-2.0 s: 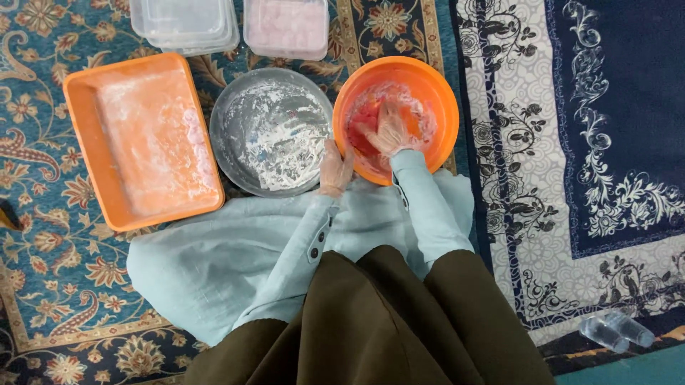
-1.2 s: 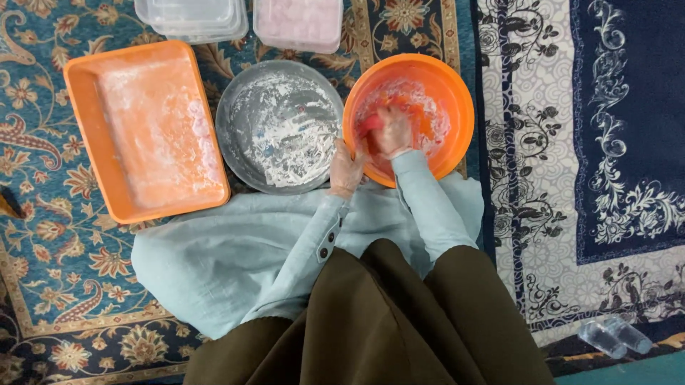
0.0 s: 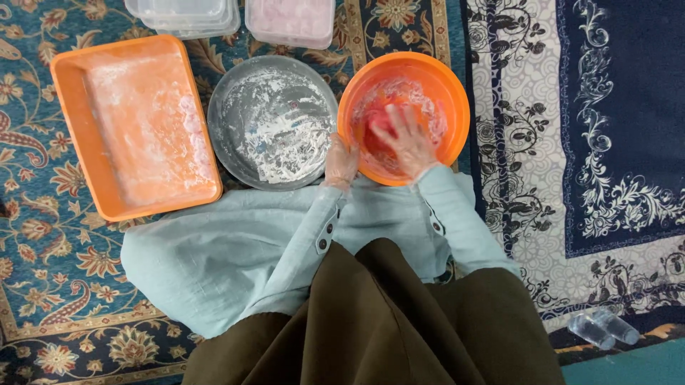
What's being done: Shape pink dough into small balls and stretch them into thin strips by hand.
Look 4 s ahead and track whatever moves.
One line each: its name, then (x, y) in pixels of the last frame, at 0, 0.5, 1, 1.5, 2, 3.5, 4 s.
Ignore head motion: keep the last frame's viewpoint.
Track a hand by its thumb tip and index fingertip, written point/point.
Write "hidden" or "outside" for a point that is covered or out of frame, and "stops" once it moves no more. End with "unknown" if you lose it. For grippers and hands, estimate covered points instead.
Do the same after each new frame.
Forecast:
large pink dough lump: (384, 124) (380, 119) (383, 115) (378, 118) (378, 123) (373, 129) (370, 125)
left hand: (355, 141)/(338, 134) (361, 141)/(349, 140) (356, 140)/(346, 139) (354, 143)/(335, 137) (357, 144)/(338, 139) (401, 183)/(398, 172) (382, 184)/(368, 165)
right hand: (402, 151)/(373, 125) (370, 128)/(368, 114) (398, 108)/(400, 100) (366, 154)/(365, 127) (373, 133)/(369, 125) (424, 112)/(400, 94) (360, 149)/(359, 111)

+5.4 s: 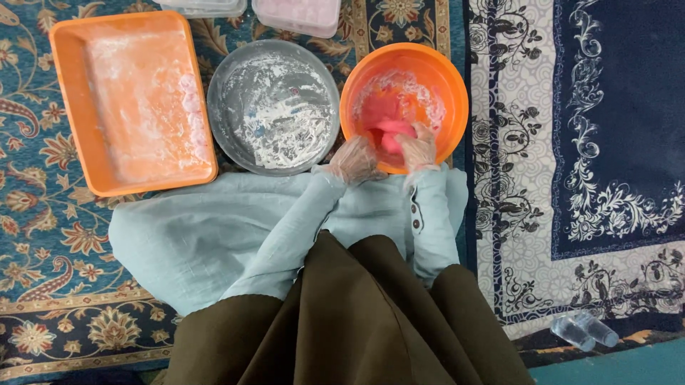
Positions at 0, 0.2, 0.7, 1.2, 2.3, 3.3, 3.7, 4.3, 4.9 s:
large pink dough lump: (391, 128) (391, 132) (391, 111) (389, 104) (378, 110) (385, 110) (377, 114) (374, 119) (368, 111)
left hand: (379, 151)/(367, 162) (381, 151)/(368, 158) (390, 162)/(370, 157) (385, 163)/(369, 154) (380, 153)/(363, 118) (362, 138)/(354, 142) (353, 140)/(348, 146) (356, 141)/(349, 149) (357, 139)/(352, 134)
right hand: (394, 135)/(407, 123) (390, 140)/(401, 127) (397, 114)/(409, 100) (389, 101)/(396, 93) (386, 112)/(394, 92) (400, 99)/(403, 91) (378, 130)/(387, 100) (409, 132)/(412, 129) (360, 104)/(370, 93)

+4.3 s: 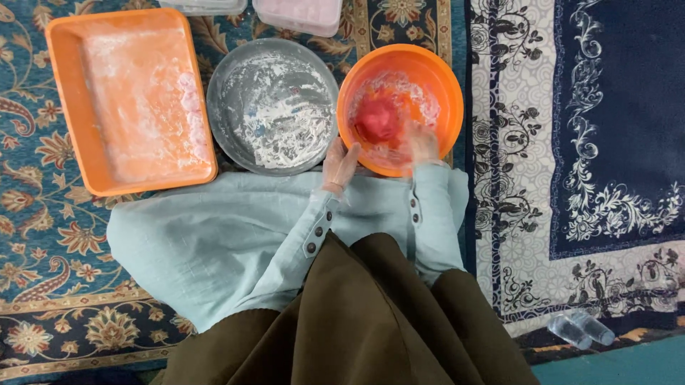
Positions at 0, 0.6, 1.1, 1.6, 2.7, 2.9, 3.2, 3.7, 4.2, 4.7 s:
large pink dough lump: (378, 119) (371, 110) (371, 118) (391, 109) (373, 115) (371, 114) (364, 115) (370, 110) (373, 114) (377, 110)
left hand: (359, 141)/(352, 148) (360, 138)/(355, 134) (355, 138)/(354, 142) (356, 136)/(353, 141) (354, 129)/(351, 140) (354, 132)/(349, 142) (352, 131)/(349, 140) (354, 129)/(350, 137) (354, 129)/(351, 130) (352, 124)/(340, 117)
right hand: (411, 131)/(414, 128) (363, 104)/(372, 93) (370, 132)/(364, 130) (415, 105)/(419, 98) (395, 119)/(395, 114) (373, 126)/(369, 116) (362, 108)/(361, 107) (388, 101)/(390, 97) (376, 137)/(376, 129) (383, 122)/(394, 104)

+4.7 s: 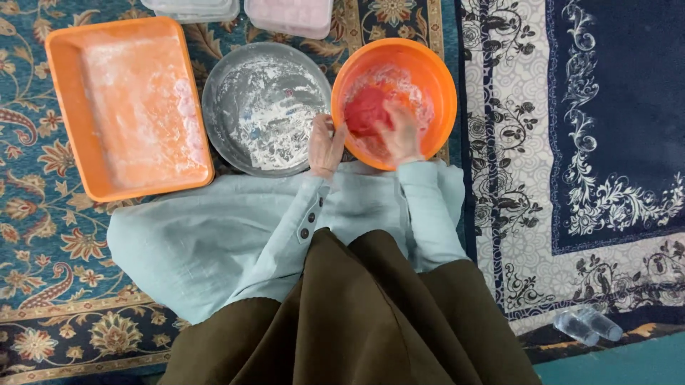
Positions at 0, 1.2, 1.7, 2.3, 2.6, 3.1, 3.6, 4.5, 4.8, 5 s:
left hand: (342, 124)/(331, 119) (348, 129)/(342, 136) (339, 131)/(336, 135) (346, 126)/(340, 134) (347, 125)/(340, 133) (340, 128)/(335, 135) (343, 130)/(339, 135) stops
right hand: (374, 122)/(384, 103) (393, 98)/(394, 86) (380, 146)/(365, 114) (368, 125)/(359, 108) (368, 101)/(360, 94) (376, 118)/(378, 89) (374, 153)/(363, 132) (357, 107)/(350, 101) (376, 95)/(373, 79) (380, 96)/(384, 80)

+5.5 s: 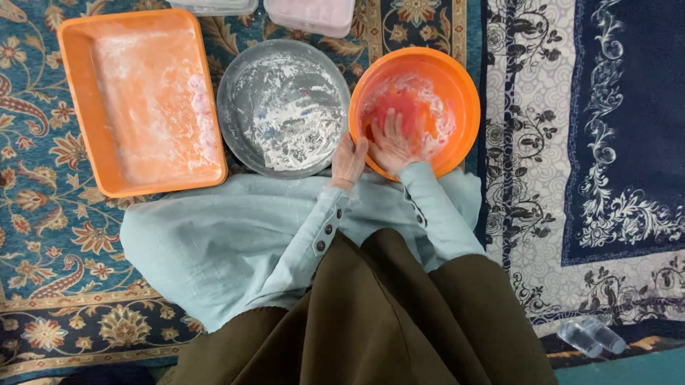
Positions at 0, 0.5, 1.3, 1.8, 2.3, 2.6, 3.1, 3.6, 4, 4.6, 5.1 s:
left hand: (366, 137)/(357, 148) (365, 138)/(361, 146) (375, 141)/(365, 148) (373, 142)/(360, 146) (376, 143)/(350, 122) (369, 137)/(355, 114) (380, 136)/(390, 106) (389, 130)/(400, 106) (398, 132)/(404, 121) (398, 129)/(400, 120) (399, 132)/(395, 119)
right hand: (366, 143)/(371, 120) (407, 128)/(407, 125) (387, 135)/(387, 111) (413, 129)/(418, 113) (395, 127)/(392, 121) (393, 126)/(395, 120) (398, 119)/(399, 114) (395, 124)/(395, 117) (398, 123)/(398, 120) (403, 124)/(405, 118) (405, 125)/(412, 114)

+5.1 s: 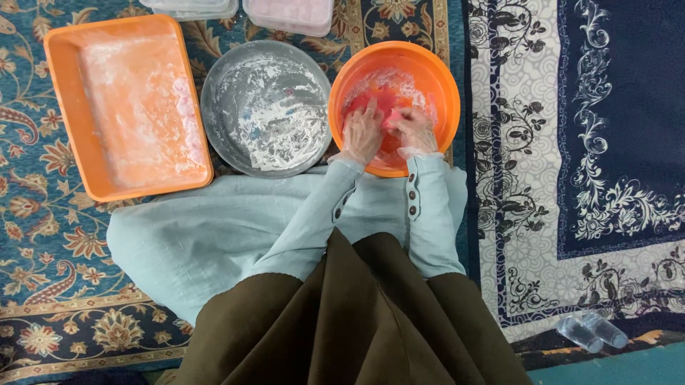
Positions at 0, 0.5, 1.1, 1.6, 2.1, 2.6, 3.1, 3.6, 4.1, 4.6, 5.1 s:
large pink dough lump: (369, 108) (371, 107) (372, 106) (371, 107) (371, 107) (361, 119) (361, 119) (369, 112) (374, 107) (373, 105) (373, 110)
small pink dough piece: (394, 118) hidden hidden (393, 120) (399, 120) (370, 146) (317, 160) (332, 144) (362, 114) (362, 112) (367, 115)
small pink dough piece: hidden hidden hidden hidden hidden hidden hidden hidden hidden (383, 120) (397, 123)
left hand: (384, 129)/(380, 116) (374, 124)/(379, 117) (378, 126)/(379, 120) (378, 122)/(378, 122) (373, 132)/(379, 113) (354, 134)/(365, 131) (323, 165)/(321, 154) (335, 148)/(333, 140) (365, 116)/(362, 110) (357, 115)/(356, 111) (369, 120)/(366, 114)
right hand: (389, 121)/(396, 110) (378, 124)/(379, 119) (378, 120)/(379, 119) (389, 118)/(389, 113) (425, 159)/(423, 158) (387, 159)/(383, 125) (329, 164)/(334, 144) (373, 128)/(375, 122) (376, 125)/(379, 125) (381, 126)/(384, 118) (402, 124)/(406, 119)

